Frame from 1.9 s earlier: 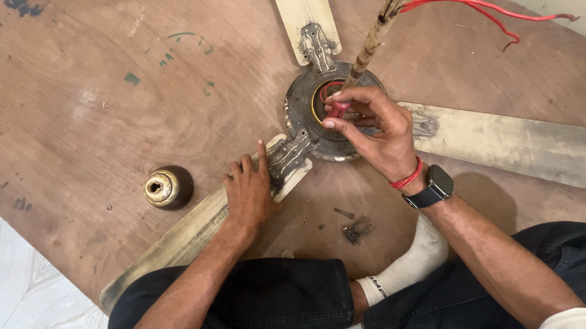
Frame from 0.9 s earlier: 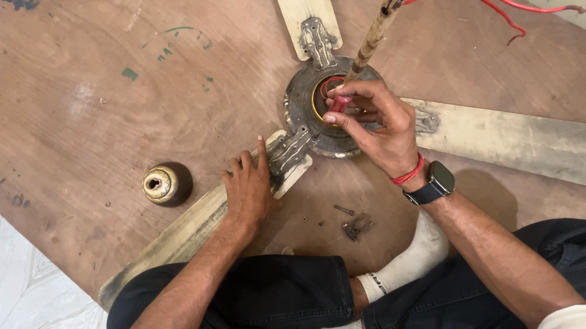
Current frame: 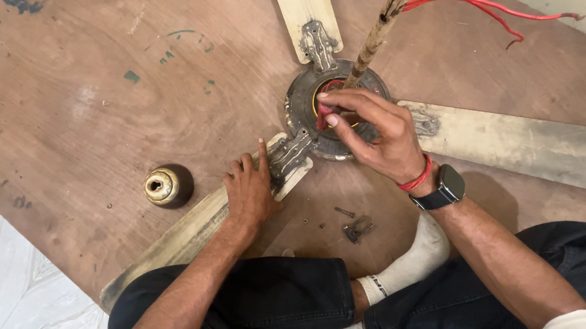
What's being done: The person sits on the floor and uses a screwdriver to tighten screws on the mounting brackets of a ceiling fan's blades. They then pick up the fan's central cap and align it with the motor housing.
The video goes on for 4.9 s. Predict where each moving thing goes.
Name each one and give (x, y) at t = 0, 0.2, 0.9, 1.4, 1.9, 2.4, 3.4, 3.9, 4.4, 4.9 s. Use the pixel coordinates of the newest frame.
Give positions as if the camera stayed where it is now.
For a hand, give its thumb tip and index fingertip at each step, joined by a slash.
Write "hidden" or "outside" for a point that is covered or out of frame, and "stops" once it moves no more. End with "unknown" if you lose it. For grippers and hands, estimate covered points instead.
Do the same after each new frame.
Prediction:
right hand: (332, 119)/(325, 99) (327, 126)/(325, 109) (332, 128)/(330, 119) (328, 131)/(327, 119) (331, 131)/(330, 120) stops

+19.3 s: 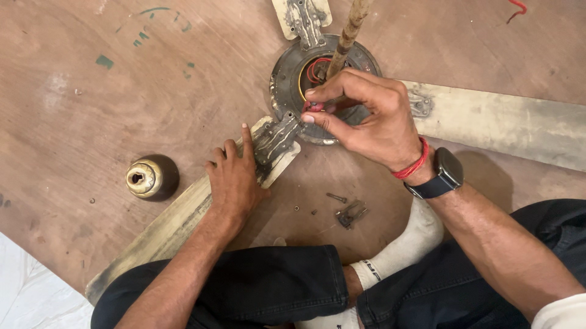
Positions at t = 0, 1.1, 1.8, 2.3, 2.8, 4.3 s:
red-handled screwdriver: (313, 108) (327, 107) (385, 166) (391, 152) (397, 156) (403, 174)
left hand: (266, 196)/(243, 126) (267, 191)/(245, 125) (268, 183)/(238, 114) (271, 182)/(236, 115) (268, 184)/(240, 120) (351, 209)/(345, 191)
right hand: (310, 115)/(310, 94) (324, 112)/(332, 97) (385, 169)/(390, 152) (385, 161)/(405, 130) (391, 162)/(413, 127) (349, 192)/(351, 185)

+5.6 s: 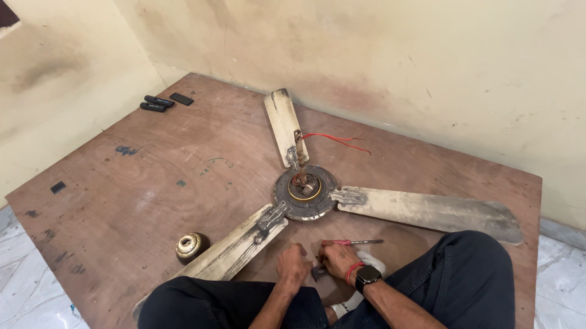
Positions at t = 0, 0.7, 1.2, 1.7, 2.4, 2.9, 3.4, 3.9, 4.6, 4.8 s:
brass-colored fan canopy cap: (191, 247) (191, 247) (190, 247) (192, 250) (286, 217) (335, 198) (371, 171) (366, 154) (372, 158) (369, 159)
red fan wires: (335, 139) (335, 139) (335, 139) (335, 139) (335, 139) (335, 139) (345, 154) (341, 157) stops
left hand: (315, 264)/(303, 254) (227, 228)/(216, 220) (180, 240)/(177, 235) (180, 244)/(177, 242) (279, 231)/(276, 213) (328, 197)/(325, 184) (325, 155)/(335, 141) (319, 157)/(333, 143) (315, 166)/(330, 145) (318, 162)/(331, 147)
right hand: (327, 259)/(321, 259) (318, 265)/(314, 263) (316, 265)/(312, 261) (314, 264)/(311, 260) (297, 257)/(309, 205) (316, 222)/(338, 183) (391, 174)/(371, 175) (388, 163)/(357, 160) (393, 170)/(364, 161) (389, 171)/(364, 163)

